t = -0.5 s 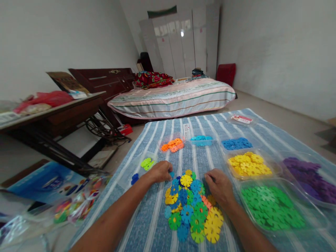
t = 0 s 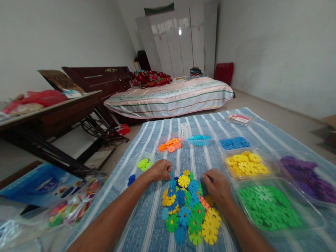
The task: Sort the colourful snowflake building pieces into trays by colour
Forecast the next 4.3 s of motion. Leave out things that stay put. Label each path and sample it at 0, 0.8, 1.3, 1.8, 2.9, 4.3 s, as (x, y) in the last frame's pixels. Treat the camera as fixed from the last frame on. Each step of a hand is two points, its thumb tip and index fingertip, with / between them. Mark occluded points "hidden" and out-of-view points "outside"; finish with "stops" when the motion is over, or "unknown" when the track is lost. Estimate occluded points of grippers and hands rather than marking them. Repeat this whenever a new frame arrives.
small yellow snowflake piece: hidden (168, 176) (176, 172) (186, 173) (133, 178) hidden
left hand: (169, 179)/(168, 175) (168, 175)/(170, 171) (176, 173)/(173, 171) (187, 176)/(184, 173) (136, 172)/(134, 172) (192, 169)/(193, 169)

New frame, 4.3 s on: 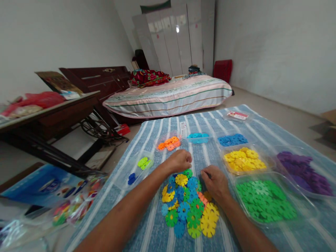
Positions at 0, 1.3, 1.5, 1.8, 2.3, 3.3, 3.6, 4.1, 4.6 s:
small yellow snowflake piece: hidden (195, 131) (195, 139) (195, 139) (194, 139) hidden hidden hidden hidden
left hand: (190, 166)/(192, 166) (191, 131)/(187, 131) (187, 148)/(187, 149) (187, 140)/(188, 141) (195, 141)/(194, 138) (213, 155)/(214, 154) (182, 181)/(184, 175) (182, 186)/(184, 177) (183, 184)/(179, 179)

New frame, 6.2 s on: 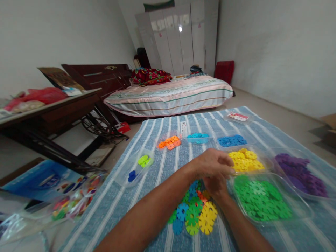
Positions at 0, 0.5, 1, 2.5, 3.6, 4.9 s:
light blue snowflake piece: hidden hidden hidden (184, 172) (195, 130) (198, 141)
left hand: (232, 173)/(230, 169) (193, 186)/(193, 179) (195, 180)/(190, 177) (181, 177)/(182, 173) (195, 137)/(193, 136) (197, 148)/(197, 142)

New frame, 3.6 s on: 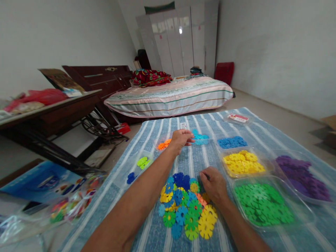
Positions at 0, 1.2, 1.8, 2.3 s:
light blue snowflake piece: (195, 132) (198, 142) hidden hidden
left hand: (194, 139)/(193, 138) (197, 150)/(197, 144) (177, 174)/(180, 173) (171, 183)/(170, 182)

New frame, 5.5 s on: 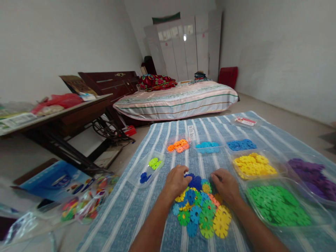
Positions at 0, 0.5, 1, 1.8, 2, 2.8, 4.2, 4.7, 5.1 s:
dark blue snowflake piece: (191, 178) (191, 177) (191, 175) (189, 176) (181, 171) hidden hidden hidden hidden
dark blue snowflake piece: hidden hidden hidden hidden (191, 176) (191, 176) (180, 167) (141, 171) hidden
left hand: (190, 178)/(190, 173) (192, 183)/(188, 178) (190, 175)/(189, 178) (187, 176)/(186, 176) (181, 172)/(180, 171) (143, 175)/(142, 170) (182, 173)/(181, 170) (142, 177)/(143, 174) (139, 175)/(142, 172)

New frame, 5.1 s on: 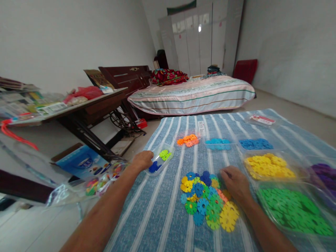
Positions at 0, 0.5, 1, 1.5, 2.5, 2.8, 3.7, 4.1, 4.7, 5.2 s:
blue snowflake piece: (190, 176) (190, 175) (191, 172) (204, 161) hidden hidden hidden hidden hidden hidden
yellow snowflake piece: hidden hidden hidden (186, 184) (186, 184) (187, 186) (185, 169) hidden hidden hidden
yellow snowflake piece: hidden hidden hidden (189, 179) (189, 179) (189, 179) (189, 179) (189, 179) (189, 179) (227, 163)
left hand: (150, 163)/(152, 161) (189, 177)/(188, 174) (191, 177)/(189, 172) (203, 161)/(203, 159) (184, 181)/(182, 180) (189, 185)/(184, 182) (187, 174)/(188, 175) (234, 155)/(233, 147) (191, 183)/(188, 178) (226, 160)/(224, 161)

